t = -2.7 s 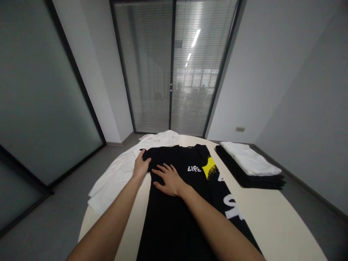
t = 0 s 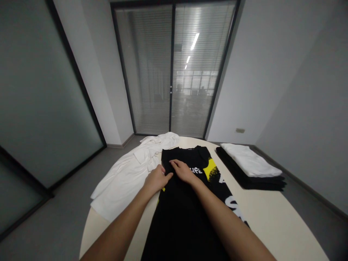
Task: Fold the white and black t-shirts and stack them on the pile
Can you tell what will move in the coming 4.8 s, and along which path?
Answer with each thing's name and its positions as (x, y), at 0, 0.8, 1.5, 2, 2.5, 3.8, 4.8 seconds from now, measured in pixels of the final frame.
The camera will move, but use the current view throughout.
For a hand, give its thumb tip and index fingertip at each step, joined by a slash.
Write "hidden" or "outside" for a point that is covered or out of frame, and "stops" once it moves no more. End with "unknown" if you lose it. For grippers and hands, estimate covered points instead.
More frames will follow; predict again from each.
black t-shirt with yellow and white print: (189, 199) (187, 193) (187, 193) (193, 197) (200, 203) (209, 211) (216, 217)
left hand: (170, 174)/(165, 173) (162, 177)/(161, 177) (162, 171)/(160, 173) (174, 170)/(174, 168) (185, 202)/(198, 208) (201, 243)/(201, 239) outside
right hand: (172, 162)/(169, 162) (163, 151)/(166, 148) (164, 150)/(167, 150) (169, 154)/(171, 149) (183, 163)/(184, 157) (207, 191)/(203, 188) (205, 197)/(201, 195)

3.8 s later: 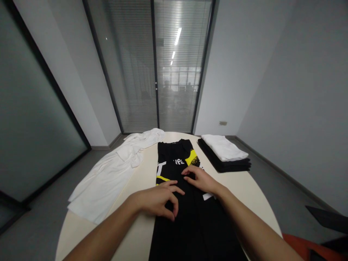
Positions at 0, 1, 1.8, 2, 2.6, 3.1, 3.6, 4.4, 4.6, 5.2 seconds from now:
left hand: (176, 221)/(176, 217) (192, 260)/(197, 245) outside outside (162, 239)/(159, 236) outside/(194, 260) outside outside/(194, 258) outside (192, 252)/(197, 244)
right hand: (185, 178)/(182, 175) (183, 183)/(180, 182) (183, 184)/(180, 182) (183, 184)/(180, 182) (180, 232)/(177, 224) (196, 221)/(183, 215) (191, 206)/(185, 209) (180, 178)/(178, 179) (179, 175)/(178, 175) (179, 161)/(180, 158)

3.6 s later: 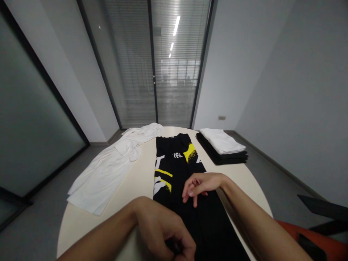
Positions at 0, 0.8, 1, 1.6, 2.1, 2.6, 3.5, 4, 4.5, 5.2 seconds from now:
black t-shirt with yellow and white print: (182, 187) (183, 187) (183, 187) (186, 187) (185, 186) (184, 186) (181, 176) (181, 181) stops
left hand: outside (180, 259)/(191, 243) (178, 255)/(182, 248) (189, 238)/(194, 231) (202, 260)/(205, 259) (172, 173)/(170, 164) (169, 156)/(167, 148) (165, 168)/(165, 159) (163, 166)/(164, 158) (166, 169)/(165, 158)
right hand: (188, 196)/(182, 199) (178, 171)/(176, 171) (177, 168)/(176, 168) (177, 154)/(178, 152) (177, 158)/(176, 155) (175, 159)/(179, 149) (176, 148)/(181, 144) (176, 167)/(179, 158) (174, 220)/(180, 207) outside

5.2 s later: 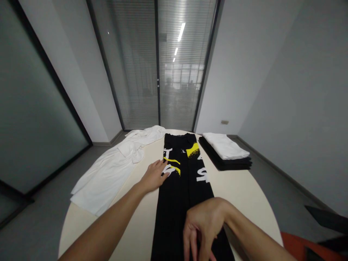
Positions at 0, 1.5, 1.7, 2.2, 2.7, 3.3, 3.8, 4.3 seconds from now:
black t-shirt with yellow and white print: (184, 184) (185, 185) (184, 185) (183, 183) (183, 183) (183, 184) (183, 185) (186, 198)
left hand: (168, 172)/(168, 161) (191, 224)/(202, 226) (197, 227)/(202, 228) (203, 254)/(204, 245) (203, 256)/(205, 253) (199, 260)/outside outside outside
right hand: outside (199, 196)/(194, 196) (200, 197)/(195, 193) (194, 194)/(188, 195) (189, 182)/(181, 176) (189, 180)/(183, 174) (188, 180)/(184, 174) (193, 167)/(188, 165)

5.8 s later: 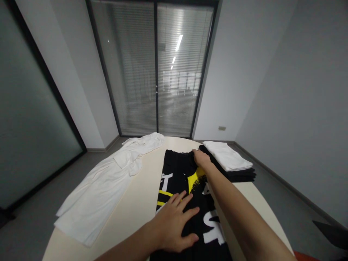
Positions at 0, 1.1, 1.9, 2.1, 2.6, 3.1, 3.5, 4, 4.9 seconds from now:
black t-shirt with yellow and white print: (191, 210) (187, 200) (188, 204) (189, 205) (187, 206) (186, 203) (185, 205) (184, 202) (184, 198)
right hand: (195, 156)/(191, 152) (171, 145)/(171, 147) (177, 153)/(177, 152) (185, 152)/(183, 151) (198, 163)/(194, 158) (193, 159)/(192, 152) (200, 175)/(205, 176) (201, 173)/(202, 176) (201, 195)/(200, 192)

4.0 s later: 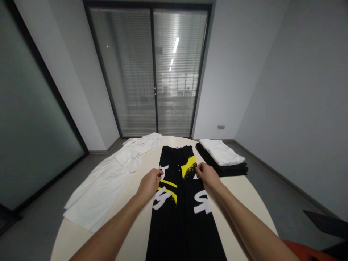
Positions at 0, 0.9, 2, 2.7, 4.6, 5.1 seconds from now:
black t-shirt with yellow and white print: (181, 194) (180, 190) (177, 190) (178, 183) (177, 180) (177, 180)
left hand: (159, 177)/(163, 174) (158, 189)/(161, 181) (151, 202)/(152, 202) (155, 212)/(163, 194) (169, 172)/(167, 178) (171, 179)/(170, 166)
right hand: (197, 168)/(198, 171) (196, 187)/(195, 185) (183, 242)/(179, 241) (180, 184)/(181, 185) (184, 203)/(183, 167) (182, 182)/(188, 160)

